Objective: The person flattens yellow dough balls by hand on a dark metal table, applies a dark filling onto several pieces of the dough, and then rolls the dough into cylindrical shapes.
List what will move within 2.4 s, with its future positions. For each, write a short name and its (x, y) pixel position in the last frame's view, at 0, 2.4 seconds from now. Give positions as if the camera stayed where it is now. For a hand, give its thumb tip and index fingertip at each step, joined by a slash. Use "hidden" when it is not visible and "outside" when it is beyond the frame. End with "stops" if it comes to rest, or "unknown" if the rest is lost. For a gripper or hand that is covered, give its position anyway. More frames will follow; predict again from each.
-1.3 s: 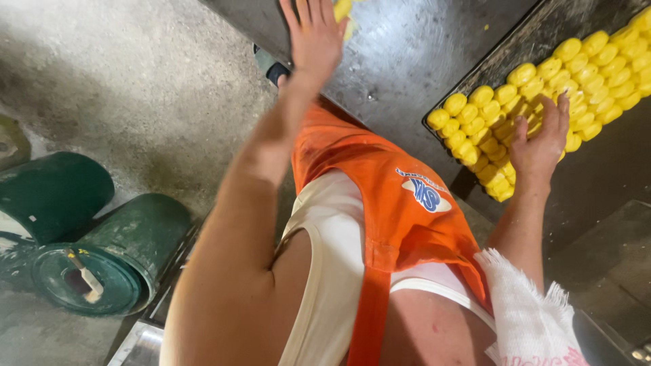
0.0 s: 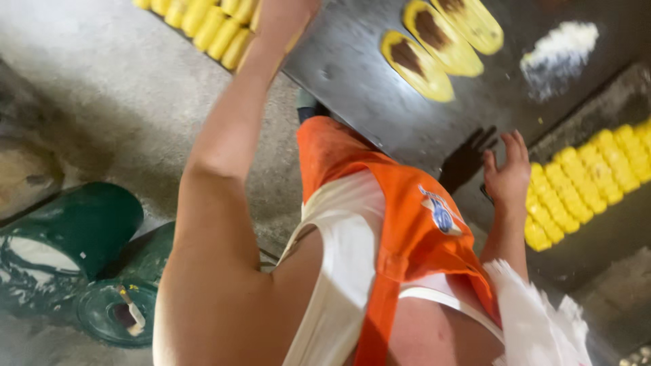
yellow filled dough piece: (292, 43) outside
yellow filled dough piece: (442, 39) (488, 24)
left hand: (328, 13)/(328, 5) (455, 50)/(450, 22)
right hand: (489, 153)/(505, 136) (525, 154)/(539, 143)

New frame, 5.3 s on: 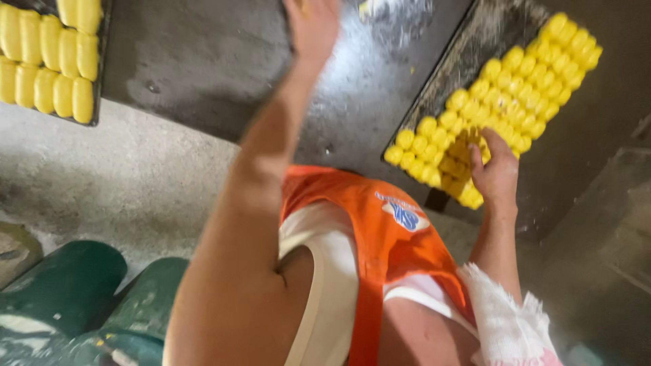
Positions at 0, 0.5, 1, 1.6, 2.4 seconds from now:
yellow filled dough piece: hidden (349, 27) (266, 26) (123, 25) (123, 25)
right hand: (473, 146)/(484, 131) (456, 151)/(465, 138) (427, 145)/(432, 129) outside (494, 146)/(521, 136)

